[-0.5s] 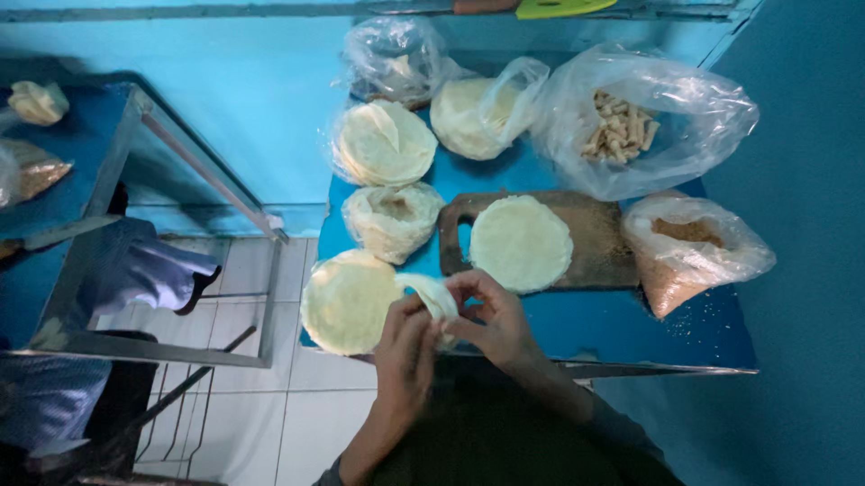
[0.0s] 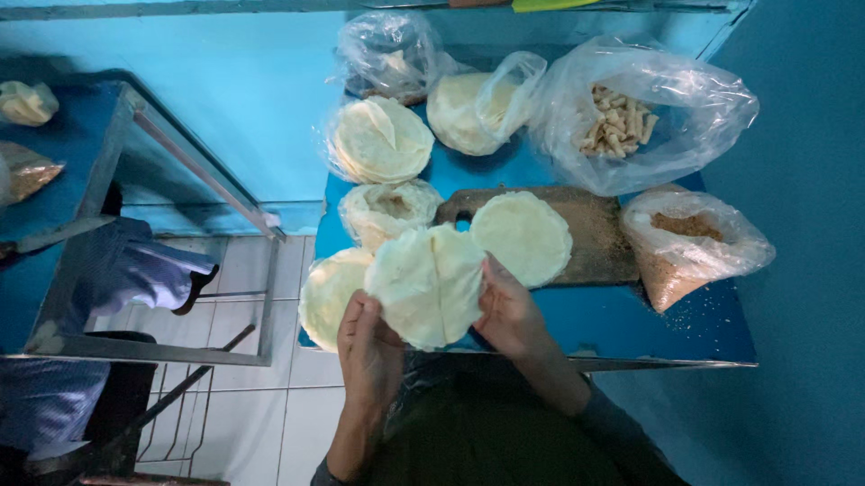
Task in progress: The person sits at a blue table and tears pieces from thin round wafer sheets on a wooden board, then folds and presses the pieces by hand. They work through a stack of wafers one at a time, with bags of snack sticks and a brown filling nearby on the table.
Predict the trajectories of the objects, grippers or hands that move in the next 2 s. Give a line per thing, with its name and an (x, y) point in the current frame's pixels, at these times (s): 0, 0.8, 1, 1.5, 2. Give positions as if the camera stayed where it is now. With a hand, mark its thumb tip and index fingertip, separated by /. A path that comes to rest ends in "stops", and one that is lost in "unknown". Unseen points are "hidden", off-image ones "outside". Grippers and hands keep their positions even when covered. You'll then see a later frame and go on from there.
thin round wafer sheet: (435, 283) (505, 274) (501, 287) (436, 282) (412, 271)
torn pale wafer piece: (408, 288) (367, 313) (369, 305) (345, 295) (345, 295)
left hand: (365, 302)/(380, 307) (362, 267)/(361, 259) (355, 260)/(348, 243) (404, 293)/(425, 278) (376, 270)/(412, 267)
right hand: (492, 265)/(463, 251) (526, 248)/(514, 233) (501, 254)/(488, 242) (443, 246)/(435, 224) (453, 293)/(447, 280)

